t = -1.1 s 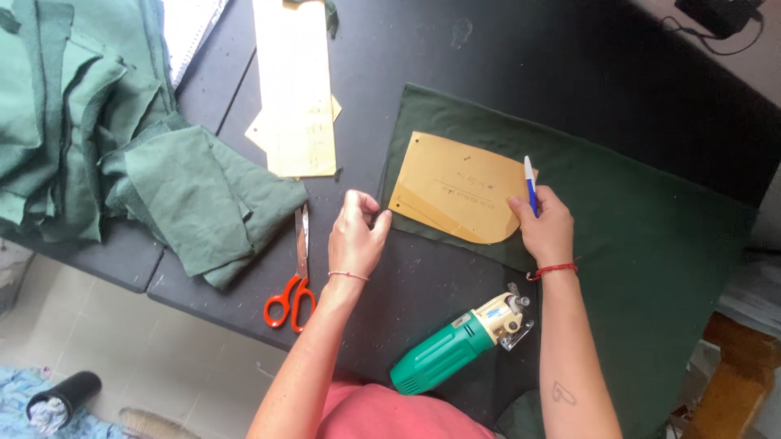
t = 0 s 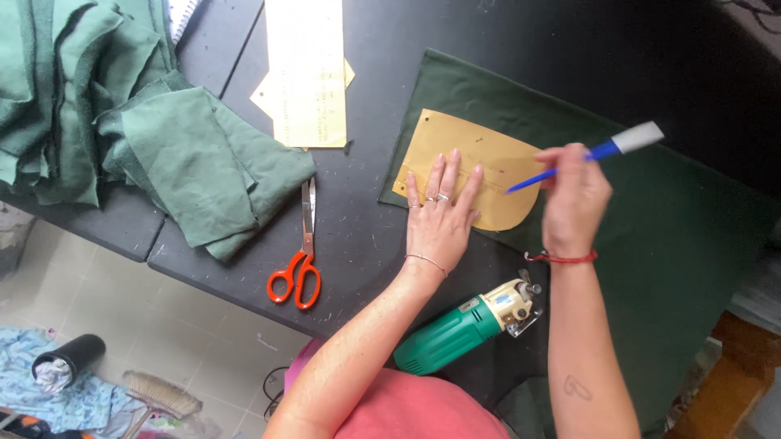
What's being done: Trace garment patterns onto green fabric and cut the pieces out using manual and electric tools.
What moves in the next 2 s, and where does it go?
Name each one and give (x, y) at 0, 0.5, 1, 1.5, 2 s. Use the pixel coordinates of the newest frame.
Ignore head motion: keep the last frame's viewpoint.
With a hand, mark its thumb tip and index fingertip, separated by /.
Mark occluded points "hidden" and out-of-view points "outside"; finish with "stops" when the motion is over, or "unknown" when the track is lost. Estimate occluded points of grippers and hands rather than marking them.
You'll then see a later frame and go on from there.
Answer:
blue pen with white cap: (588, 156) (455, 138) (461, 88) (487, 122) (599, 189)
left hand: (478, 212)/(482, 169) (475, 212)/(466, 188) (475, 212)/(472, 174) (487, 216)/(480, 158) (493, 214)/(496, 162)
right hand: (575, 145)/(541, 156) (418, 159)/(420, 148) (421, 108)/(425, 105) (450, 113)/(452, 104) (564, 169)/(567, 160)

